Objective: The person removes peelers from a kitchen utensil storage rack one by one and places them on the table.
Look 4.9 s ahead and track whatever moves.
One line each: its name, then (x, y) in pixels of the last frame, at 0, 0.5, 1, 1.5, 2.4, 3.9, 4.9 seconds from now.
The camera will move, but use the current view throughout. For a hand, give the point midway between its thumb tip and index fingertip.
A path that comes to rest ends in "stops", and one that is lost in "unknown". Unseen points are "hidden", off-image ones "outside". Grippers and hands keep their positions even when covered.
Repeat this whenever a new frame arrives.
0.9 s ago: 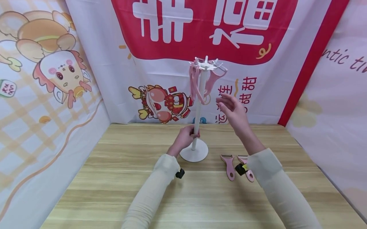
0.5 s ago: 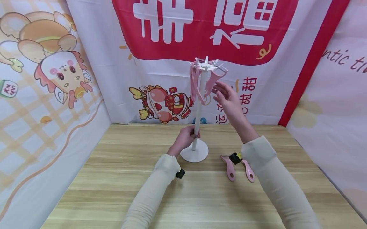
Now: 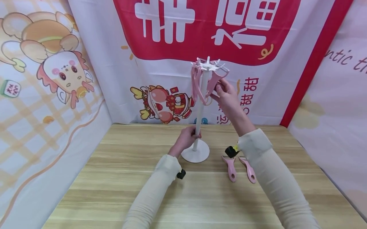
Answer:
pink peeler: (216, 78) (216, 80) (221, 73) (230, 71) (240, 91) (259, 124) (276, 145)
right hand: (210, 79) (209, 79) (214, 73) (223, 70) (234, 93) (253, 122) (271, 143)

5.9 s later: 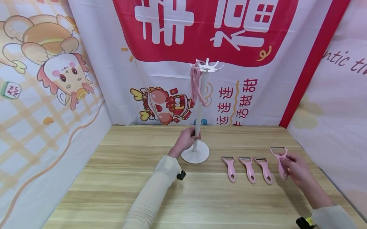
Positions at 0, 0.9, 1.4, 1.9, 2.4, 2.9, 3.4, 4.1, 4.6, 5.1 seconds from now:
pink peeler: (281, 161) (279, 167) (282, 171) stops
left hand: (197, 136) (197, 136) (197, 136) (198, 136) (197, 136) (198, 136) (196, 134) (187, 135) (186, 124) (189, 102)
right hand: (274, 156) (279, 162) (281, 166) (273, 156) (254, 143) (228, 136) (208, 129) (193, 123) (192, 125) (192, 126)

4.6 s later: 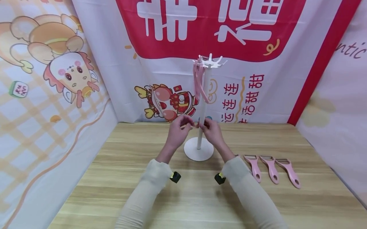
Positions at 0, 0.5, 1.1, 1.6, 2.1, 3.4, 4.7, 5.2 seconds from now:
pink peeler: (200, 84) (200, 84) (198, 83) (198, 83) (198, 83) (189, 83) (177, 118) (172, 129)
left hand: (189, 122) (191, 100) (197, 84) (200, 81) (199, 80) (191, 84) (176, 117) (170, 129)

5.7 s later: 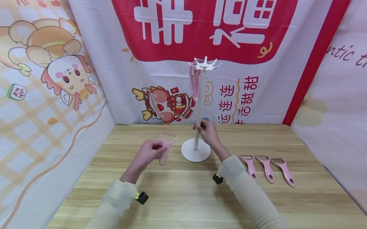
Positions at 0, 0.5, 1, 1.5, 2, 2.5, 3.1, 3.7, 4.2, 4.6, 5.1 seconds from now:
pink peeler: (165, 148) (165, 160) (163, 165) stops
left hand: (163, 147) (163, 159) (162, 163) (162, 165) (161, 166) (159, 164) (176, 126) (191, 91) (194, 87) (193, 88) (190, 88)

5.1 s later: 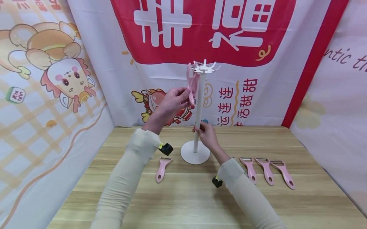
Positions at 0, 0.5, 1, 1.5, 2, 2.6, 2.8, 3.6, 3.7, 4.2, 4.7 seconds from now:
pink peeler: (190, 85) (186, 83) (183, 80) (179, 79) (175, 85) (173, 98) (172, 102) (166, 123) (164, 125) (158, 137) (154, 145)
left hand: (189, 91) (185, 88) (182, 86) (179, 84) (174, 89) (175, 104) (174, 108) (166, 128) (165, 131) (159, 142) (154, 148)

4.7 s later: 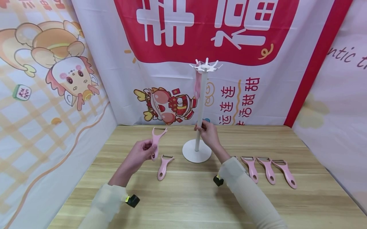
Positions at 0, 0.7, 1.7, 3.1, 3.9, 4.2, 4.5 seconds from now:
pink peeler: (156, 143) (150, 155) (149, 165) (149, 168) stops
left hand: (156, 146) (150, 157) (148, 166) (148, 169) (148, 149) (158, 139) (167, 130)

